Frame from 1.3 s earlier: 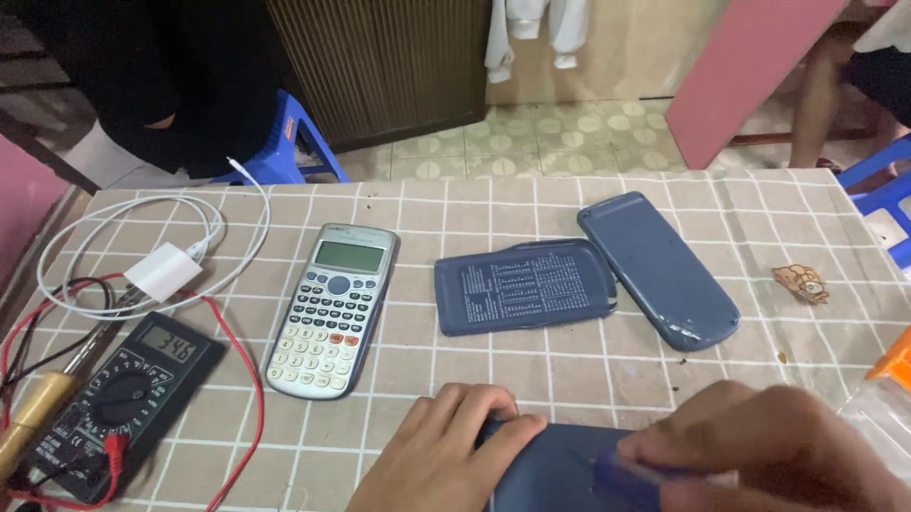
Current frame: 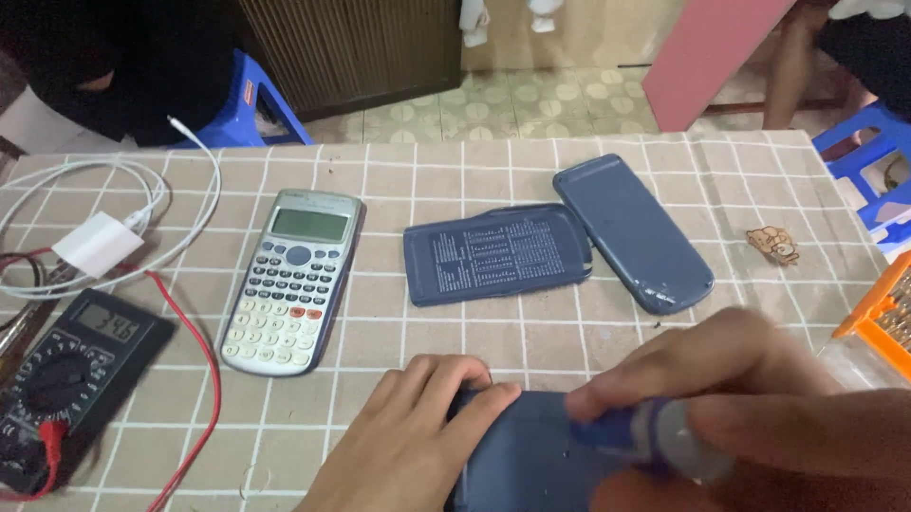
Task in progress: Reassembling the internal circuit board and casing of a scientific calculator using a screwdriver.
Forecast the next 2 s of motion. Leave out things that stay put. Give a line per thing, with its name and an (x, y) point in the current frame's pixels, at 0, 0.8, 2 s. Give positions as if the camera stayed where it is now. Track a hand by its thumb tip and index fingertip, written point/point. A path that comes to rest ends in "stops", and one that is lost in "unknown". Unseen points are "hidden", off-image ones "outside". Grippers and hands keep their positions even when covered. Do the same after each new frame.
blue-handled screwdriver: (648, 434) (635, 406) (626, 435)
left hand: (495, 474)/(513, 393) outside/(515, 394) (502, 481)/(512, 393)
right hand: (708, 392)/(614, 376) (603, 452)/(653, 344) (651, 459)/(642, 440)

